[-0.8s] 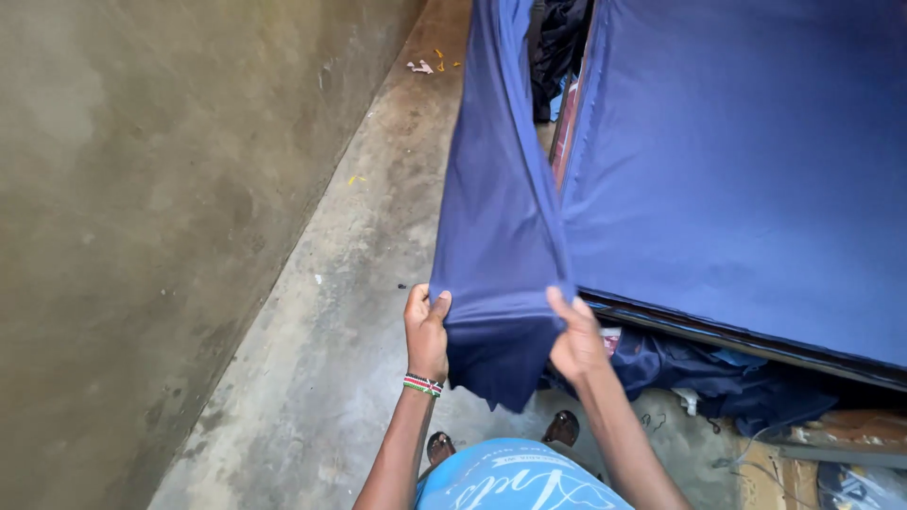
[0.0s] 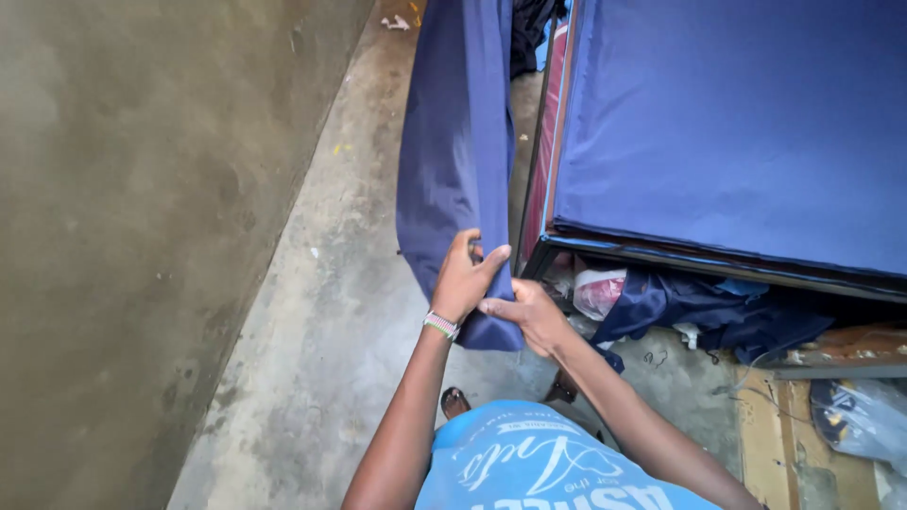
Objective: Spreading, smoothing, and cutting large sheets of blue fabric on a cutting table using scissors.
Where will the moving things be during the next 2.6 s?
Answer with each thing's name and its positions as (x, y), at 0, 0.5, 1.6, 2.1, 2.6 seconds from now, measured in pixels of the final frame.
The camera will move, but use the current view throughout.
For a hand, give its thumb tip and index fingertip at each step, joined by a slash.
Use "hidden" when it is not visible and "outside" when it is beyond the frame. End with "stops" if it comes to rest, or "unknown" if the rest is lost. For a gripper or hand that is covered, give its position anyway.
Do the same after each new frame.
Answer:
long blue fabric strip: (459, 156) (513, 150) (513, 142) (519, 125) (493, 124)
left hand: (506, 249)/(480, 234) (503, 231)/(502, 242) (457, 211)/(453, 213) (489, 241)/(492, 240) (466, 257)/(474, 258)
right hand: (476, 311)/(481, 301) (500, 281)/(513, 282) (557, 231)/(562, 239) (508, 260)/(503, 256) (490, 273)/(484, 268)

